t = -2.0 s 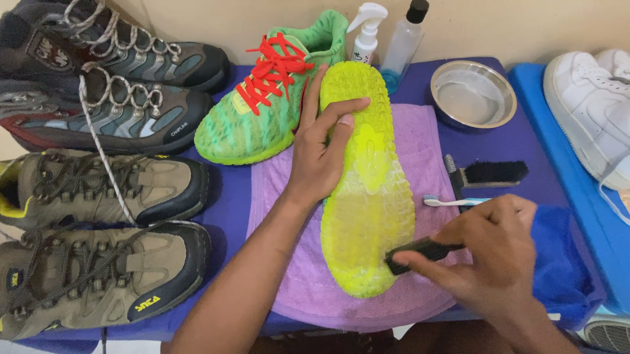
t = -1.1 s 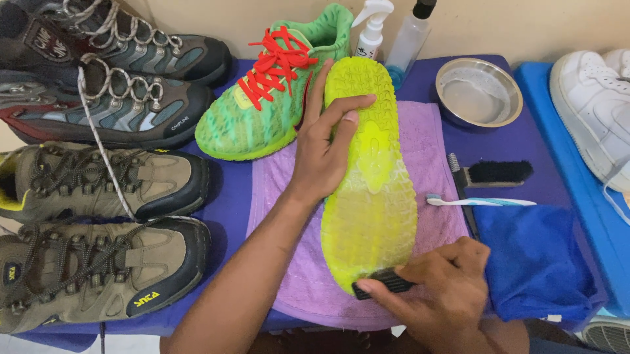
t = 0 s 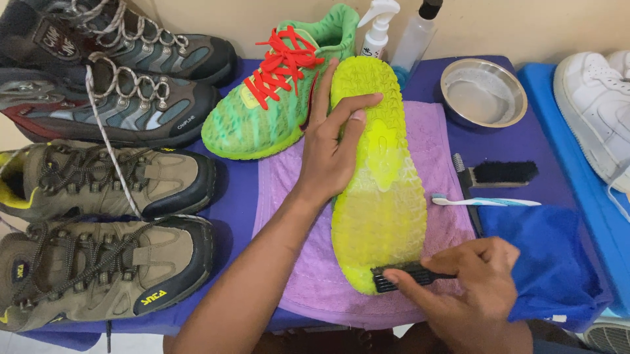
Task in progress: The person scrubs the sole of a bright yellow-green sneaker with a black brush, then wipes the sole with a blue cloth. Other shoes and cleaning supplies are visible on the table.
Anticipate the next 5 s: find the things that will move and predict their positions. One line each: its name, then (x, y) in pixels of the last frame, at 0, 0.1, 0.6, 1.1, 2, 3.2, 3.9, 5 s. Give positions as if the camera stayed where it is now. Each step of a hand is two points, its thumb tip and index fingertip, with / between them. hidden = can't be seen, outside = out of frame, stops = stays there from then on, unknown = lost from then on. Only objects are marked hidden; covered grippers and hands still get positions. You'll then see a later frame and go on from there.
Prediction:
black plastic scrub brush: (423, 272) (401, 280) (401, 276) (438, 236) (499, 108) (487, 114) (479, 117) (473, 141)
left hand: (359, 113)/(379, 98) (361, 113)/(381, 99) (359, 114)/(378, 100) (359, 113)/(379, 99) (361, 112)/(379, 98) (360, 112)/(378, 97) (356, 113)/(369, 87) (352, 114)/(333, 66)
right hand: (384, 273)/(427, 266) (359, 281)/(399, 275) (360, 283)/(402, 272) (427, 235)/(436, 228) (498, 120)/(503, 102) (483, 138)/(492, 126) (481, 146)/(477, 142) (477, 152)/(466, 142)

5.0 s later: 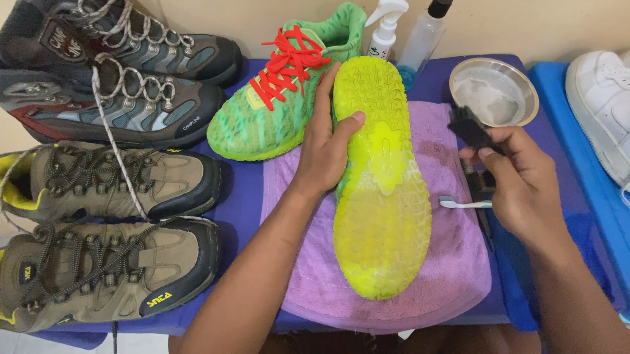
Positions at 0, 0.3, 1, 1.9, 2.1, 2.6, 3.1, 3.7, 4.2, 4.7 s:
green sneaker with yellow-green sole: (380, 177) (379, 177) (379, 175) (373, 172) (373, 173) (374, 174) (379, 190) (366, 174) (377, 190) (373, 194)
black plastic scrub brush: (482, 142) (432, 181) (409, 177) (398, 177) (401, 167) (395, 189) (389, 163) (380, 206) (378, 156) (382, 167)
left hand: (357, 115)/(338, 65) (358, 116)/(331, 58) (360, 118)/(340, 60) (358, 119)/(338, 64) (358, 119)/(339, 64) (355, 119)/(332, 65) (358, 117)/(358, 77) (358, 117)/(357, 78) (357, 119)/(370, 88) (357, 108)/(367, 77)
right hand: (486, 153)/(474, 143) (444, 188)/(435, 183) (374, 190)/(417, 158) (358, 199)/(400, 167) (363, 190)/(404, 157) (355, 204)/(403, 183) (354, 173)/(394, 151) (340, 231)/(373, 199) (338, 168)/(379, 151) (338, 180)/(383, 161)

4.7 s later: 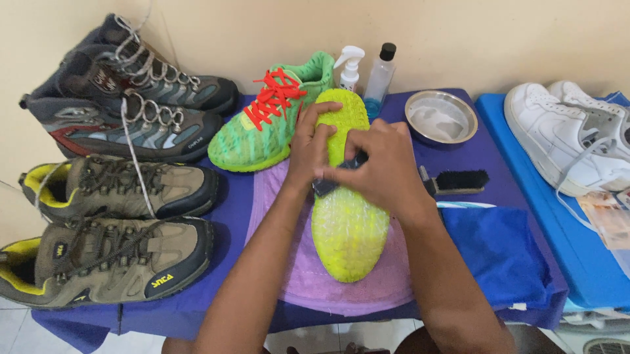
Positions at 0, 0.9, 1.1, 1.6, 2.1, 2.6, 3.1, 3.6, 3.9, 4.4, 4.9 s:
green sneaker with yellow-green sole: (348, 195) (352, 194) (349, 176) (350, 192) (343, 180) (347, 177) (340, 177) (347, 182) (351, 185) stops
black plastic scrub brush: (349, 165) (361, 167) (356, 178) (368, 166) (355, 192) (363, 176) (346, 204) (342, 240) (377, 190) (385, 195) (379, 216)
left hand: (332, 124)/(340, 101) (333, 123)/(342, 98) (332, 125)/(320, 81) (332, 126)/(322, 83) (331, 125)/(321, 82) (333, 126)/(335, 89) (331, 130)/(332, 97) stops
right hand: (315, 175)/(350, 161) (328, 176)/(362, 162) (321, 193)/(357, 173) (335, 169)/(372, 160) (318, 210)/(351, 187) (328, 187)/(363, 170) (311, 234)/(340, 202) (309, 265)/(346, 232) (342, 203)/(383, 182) (347, 214)/(390, 187) (344, 238)/(386, 202)

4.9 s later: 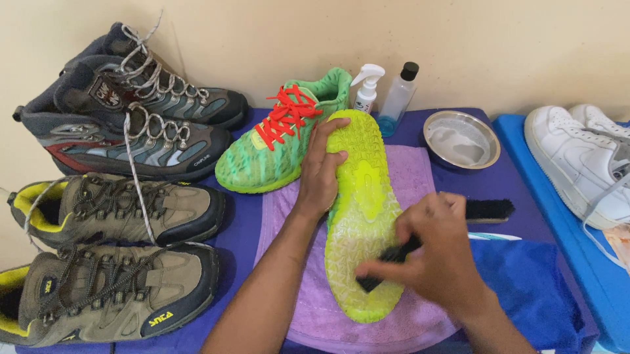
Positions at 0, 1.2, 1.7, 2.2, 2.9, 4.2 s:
black plastic scrub brush: (396, 256) (428, 197) (416, 184) (386, 221) (380, 194) (406, 274)
right hand: (358, 278)/(404, 240) (390, 204)/(447, 183) (374, 190)/(427, 172) (349, 245)/(389, 206) (340, 217)/(382, 176) (371, 292)/(422, 261)

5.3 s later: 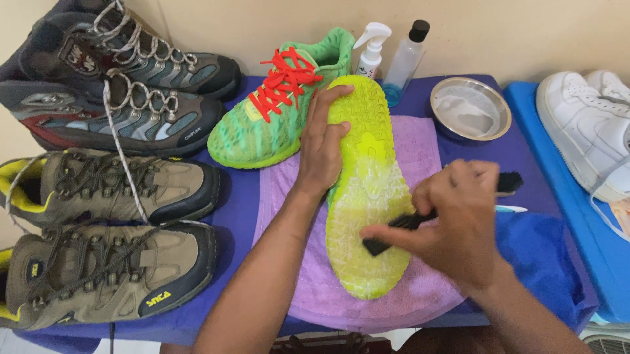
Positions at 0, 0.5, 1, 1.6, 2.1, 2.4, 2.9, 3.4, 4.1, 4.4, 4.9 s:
green sneaker with yellow-green sole: (366, 187) (370, 186) (368, 186) (368, 186) (368, 186) (370, 185) (369, 186) (367, 177) (367, 184) (366, 156) (363, 185)
black plastic scrub brush: (406, 223) (387, 278) (436, 231) (438, 179) (438, 187) stops
blue cloth: (541, 261) (541, 261) (541, 261) (541, 261) (532, 247) (538, 247) (474, 224) (371, 242) (489, 212) (367, 216) (372, 315)
right hand: (359, 239)/(424, 212) (354, 297)/(413, 279) (460, 220)/(457, 221) (443, 204)/(431, 191) (473, 270)/(507, 239) (540, 283)/(543, 251) (458, 243)/(516, 210) (379, 298)/(338, 253) (495, 232)/(518, 206) (368, 278)/(328, 223) (385, 348)/(358, 336)

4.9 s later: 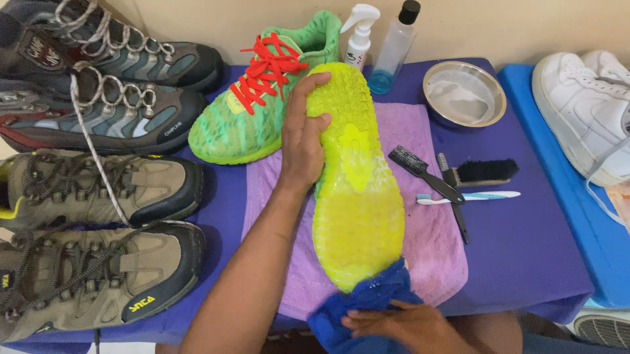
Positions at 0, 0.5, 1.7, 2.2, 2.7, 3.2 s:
green sneaker with yellow-green sole: (354, 177) (356, 176) (351, 131) (357, 177) stops
blue cloth: (366, 310) (459, 188) (363, 199) (380, 297) (541, 279) (549, 260)
right hand: (380, 340)/(353, 329) (451, 221)/(494, 206) (383, 258)/(336, 199) (409, 335)/(371, 326) (553, 244)/(570, 236) (453, 213)/(423, 192)

